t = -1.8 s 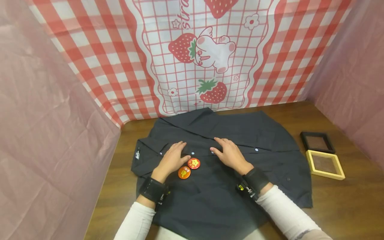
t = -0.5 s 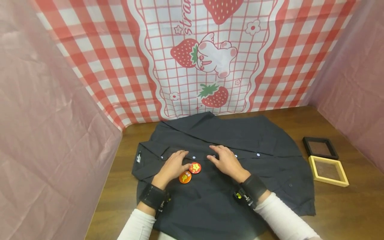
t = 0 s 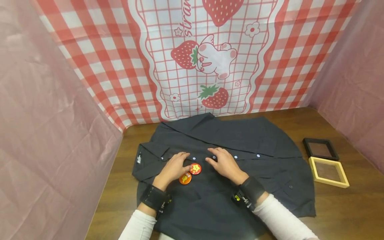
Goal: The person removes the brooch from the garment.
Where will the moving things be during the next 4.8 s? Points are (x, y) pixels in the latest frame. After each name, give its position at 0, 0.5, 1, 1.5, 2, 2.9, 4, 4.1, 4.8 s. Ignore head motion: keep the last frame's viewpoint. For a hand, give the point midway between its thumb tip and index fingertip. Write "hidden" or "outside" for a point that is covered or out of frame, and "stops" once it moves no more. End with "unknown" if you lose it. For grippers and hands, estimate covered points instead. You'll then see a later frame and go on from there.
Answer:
left hand: (194, 160) (194, 159) (196, 162) (196, 165) (197, 166) (198, 170) stops
right hand: (210, 153) (209, 156) (206, 160) (205, 162) (203, 164) (201, 168) (202, 172) stops

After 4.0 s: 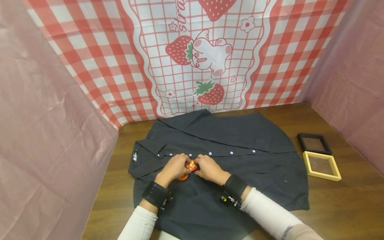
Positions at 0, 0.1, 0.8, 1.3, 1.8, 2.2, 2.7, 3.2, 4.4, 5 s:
left hand: (194, 168) (194, 168) (194, 167) (195, 166) (194, 166) (194, 165) (193, 162) (193, 161) (194, 158) (195, 158)
right hand: (198, 169) (198, 169) (197, 169) (197, 168) (196, 167) (197, 166) (197, 165) (197, 163) stops

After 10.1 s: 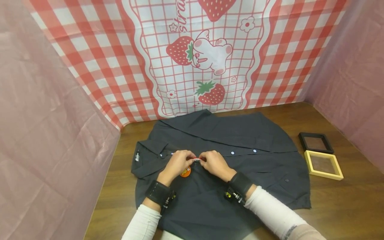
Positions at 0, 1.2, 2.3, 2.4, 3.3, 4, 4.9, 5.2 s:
left hand: (199, 159) (200, 156) (198, 153) (198, 153) (197, 150) stops
right hand: (203, 161) (203, 158) (202, 155) (202, 155) (202, 153) stops

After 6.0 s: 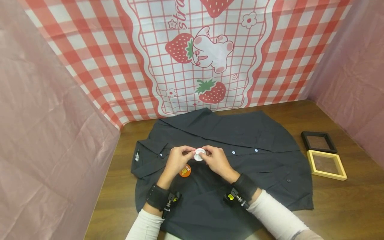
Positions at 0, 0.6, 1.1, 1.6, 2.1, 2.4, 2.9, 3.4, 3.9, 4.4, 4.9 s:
right hand: (203, 151) (203, 151) (204, 151) (203, 152) (205, 153) (205, 155) (205, 157) (205, 158) stops

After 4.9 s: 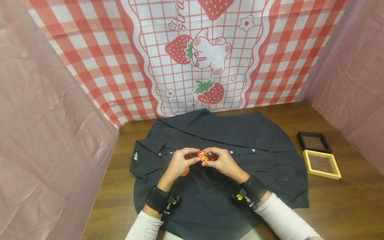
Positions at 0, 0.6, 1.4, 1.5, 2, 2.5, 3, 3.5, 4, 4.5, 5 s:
red round brooch with yellow star: (203, 157) (204, 157) (205, 157) (205, 157) (206, 157) (206, 156) (208, 155) (210, 152) (213, 151) (217, 150) (222, 147)
right hand: (205, 159) (206, 160) (207, 158) (207, 158) (207, 158) (206, 159) (209, 157) (211, 154) (214, 153) (218, 151) (222, 150)

